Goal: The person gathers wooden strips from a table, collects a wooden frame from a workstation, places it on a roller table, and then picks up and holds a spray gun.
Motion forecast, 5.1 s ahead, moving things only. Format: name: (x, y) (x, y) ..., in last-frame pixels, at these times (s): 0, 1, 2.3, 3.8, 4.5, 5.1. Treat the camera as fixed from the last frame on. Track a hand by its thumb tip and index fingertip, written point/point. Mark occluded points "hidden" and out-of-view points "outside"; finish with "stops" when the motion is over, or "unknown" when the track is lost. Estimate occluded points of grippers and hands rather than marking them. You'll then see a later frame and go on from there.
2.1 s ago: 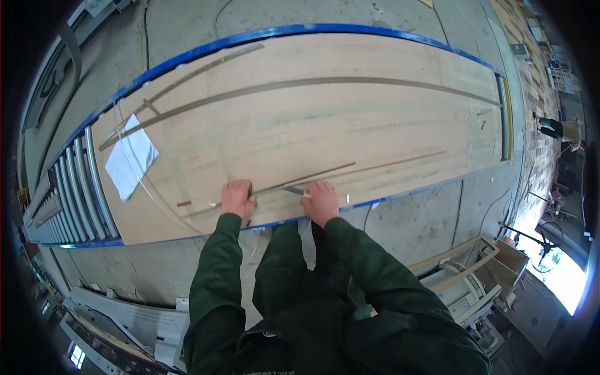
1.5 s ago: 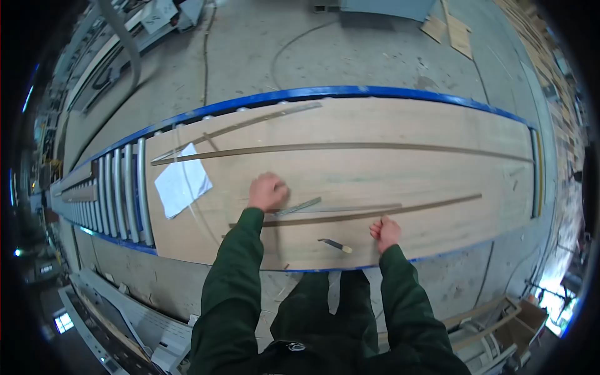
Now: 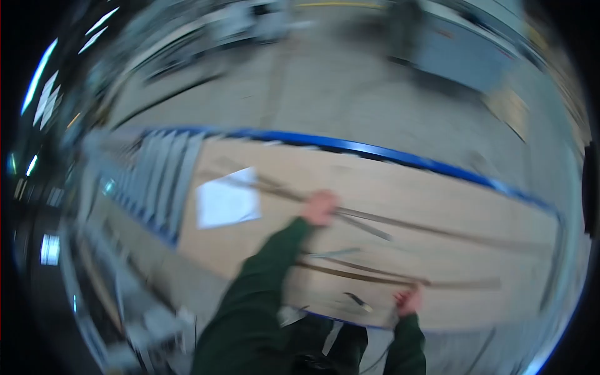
bundle of long brown strips: (352, 213) (347, 252) (380, 291) outside (117, 321) (73, 243)
left hand: (326, 217)/(329, 208) (335, 249)/(338, 242) (362, 310)/(363, 291) outside (114, 321)/(118, 325) (79, 244)/(82, 249)
right hand: (418, 283)/(406, 292) (412, 270)/(413, 275) (482, 286)/(473, 289) unknown

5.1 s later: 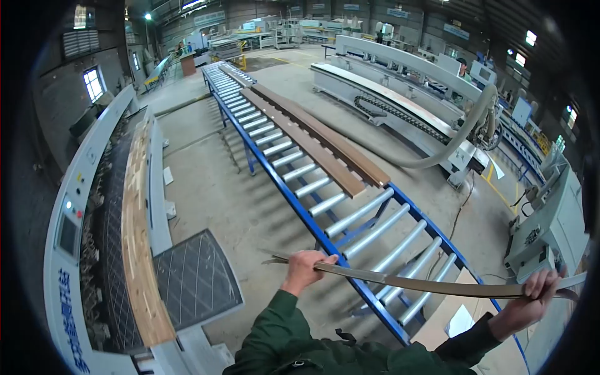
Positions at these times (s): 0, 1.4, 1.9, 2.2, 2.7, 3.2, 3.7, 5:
bundle of long brown strips: (417, 284) (270, 110) (273, 105) (279, 112) (289, 123) (289, 123) hidden hidden
left hand: (335, 259)/(320, 265) (247, 91)/(243, 91) (258, 92)/(260, 90) (260, 99)/(266, 93) (264, 128)/(266, 129) (273, 163)/(275, 165) (300, 204)/(302, 206) (420, 369)/(417, 368)
right hand: (556, 282)/(562, 261) (296, 109)/(301, 112) (293, 109)/(295, 111) (289, 115)/(288, 117) (256, 163)/(255, 167) (238, 207)/(238, 211) (250, 281)/(254, 289) outside

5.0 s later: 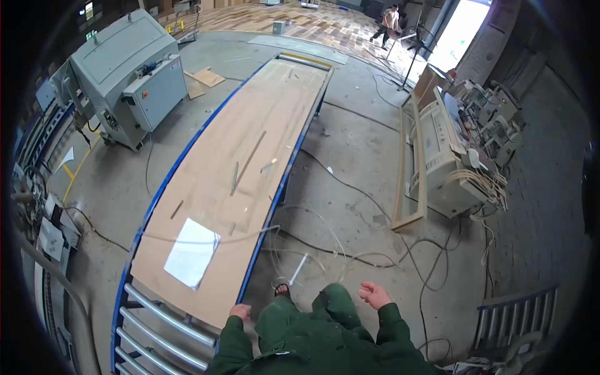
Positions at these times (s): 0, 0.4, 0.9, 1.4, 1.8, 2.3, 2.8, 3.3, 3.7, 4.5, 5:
shorter brown strip: (247, 163) (247, 163) (247, 163) (247, 163) (247, 163) (247, 163) (247, 163) (248, 152) (249, 158) (211, 182) (242, 156)
small knife with pale handle: (269, 166) (269, 166) (269, 166) (269, 166) (269, 166) (269, 166) (266, 169) (271, 166) (272, 165) (336, 169) (356, 164)
short metal ruler: (235, 174) (235, 174) (235, 174) (235, 174) (235, 174) (235, 174) (235, 174) (250, 173) (265, 208) hidden hidden
tiny brown offcut: (232, 229) (232, 229) (232, 229) (232, 229) (256, 233) hidden hidden hidden hidden hidden hidden
left hand: (250, 307)/(251, 309) (246, 226)/(245, 233) (255, 216)/(239, 216) (251, 215)/(245, 222) (265, 224)/(255, 228) (178, 203)/(175, 201) (237, 172)/(233, 171) (248, 175)/(246, 176) (260, 204)/(258, 204) (233, 195)/(229, 195) (304, 175)/(301, 174)
right hand: (360, 291)/(362, 284) (352, 221)/(353, 217) (374, 147)/(374, 148) (319, 145)/(317, 146) (314, 153)/(313, 154) (291, 152)/(290, 151) (266, 163)/(260, 161) (271, 160)/(267, 155) (273, 158)/(269, 156) (330, 165)/(329, 164) (351, 159)/(349, 159)

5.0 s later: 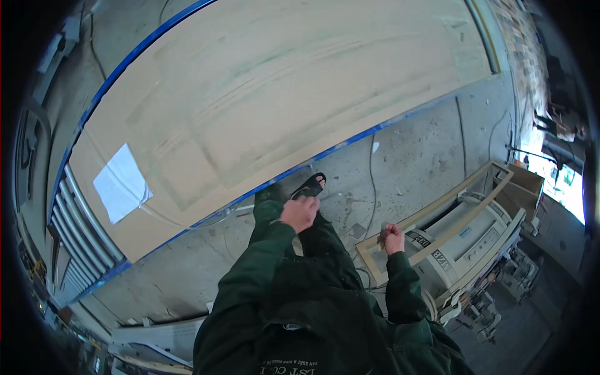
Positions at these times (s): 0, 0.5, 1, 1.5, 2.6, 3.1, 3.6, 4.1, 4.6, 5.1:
shorter brown strip: (252, 90) (333, 81) (303, 32) (426, 1) hidden hidden (481, 57) (483, 61) stops
small knife with pale handle: (383, 234) (403, 238) (420, 241) (434, 243) hidden hidden hidden hidden hidden hidden
left hand: (308, 209)/(309, 201) (318, 122)/(315, 120) (318, 70)/(310, 64) (429, 21)/(425, 19) (490, 91)/(490, 90) (493, 74)/(492, 73) (481, 50)/(478, 46) (482, 53)/(480, 49) stops
right hand: (383, 233)/(383, 228) (387, 265)/(386, 268) (394, 261)/(394, 259) (441, 239)/(436, 238) (472, 212)/(470, 211) (478, 198)/(478, 199) (498, 176)/(496, 177) (561, 133)/(559, 132) unknown

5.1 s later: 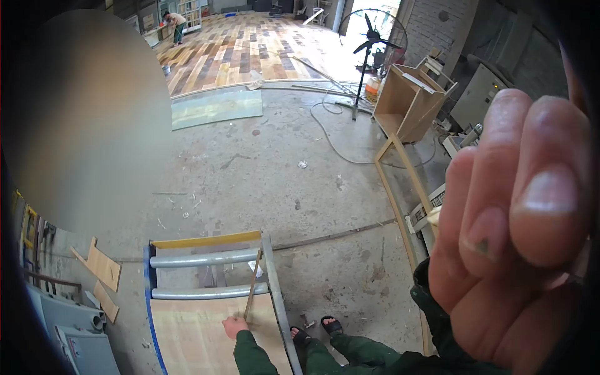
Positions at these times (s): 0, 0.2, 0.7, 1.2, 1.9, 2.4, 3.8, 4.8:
shorter brown strip: (251, 292) (253, 291) (213, 311) (258, 316) (225, 292) (212, 312) (204, 352) (199, 348)
small knife with pale handle: hidden hidden hidden hidden hidden (314, 308) hidden (231, 317)
left hand: (237, 319)/(235, 320) (238, 320)/(237, 321) (232, 328)/(231, 331) (255, 324)/(243, 320) (238, 317)/(234, 317) (225, 337)/(226, 343) (221, 368)/(216, 373) (217, 365)/(216, 370)
right hand: (474, 272)/(483, 196) (456, 228)/(459, 149) (293, 299)/(283, 280) (330, 325)/(331, 319) (351, 311)/(353, 305) (309, 316)/(314, 317) (230, 324)/(232, 322) (232, 319)/(230, 314)

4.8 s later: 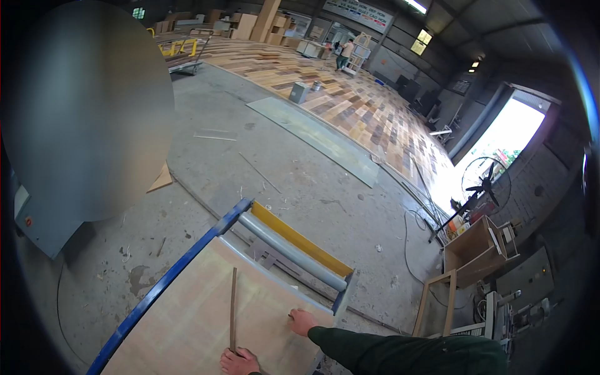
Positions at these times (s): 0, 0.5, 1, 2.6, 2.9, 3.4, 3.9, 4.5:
shorter brown strip: (233, 321) (234, 320) (234, 320) (237, 329) (229, 339) (231, 327) (250, 312) (275, 350)
small knife with pale handle: (292, 317) (296, 314) (288, 312) hidden (311, 338) hidden hidden hidden
left hand: (239, 348)/(230, 351) (238, 348)/(229, 351) (241, 347)/(231, 351) (242, 352)/(237, 355) (234, 355)/(224, 356) (236, 354)/(234, 357) (256, 345)/(252, 341) outside
right hand: (292, 320)/(292, 315) (297, 316)/(298, 312) (289, 318)/(291, 313) (302, 323)/(311, 324) (295, 327)/(300, 331) (327, 348)/(336, 353) (417, 371)/outside (418, 350)/(420, 352)

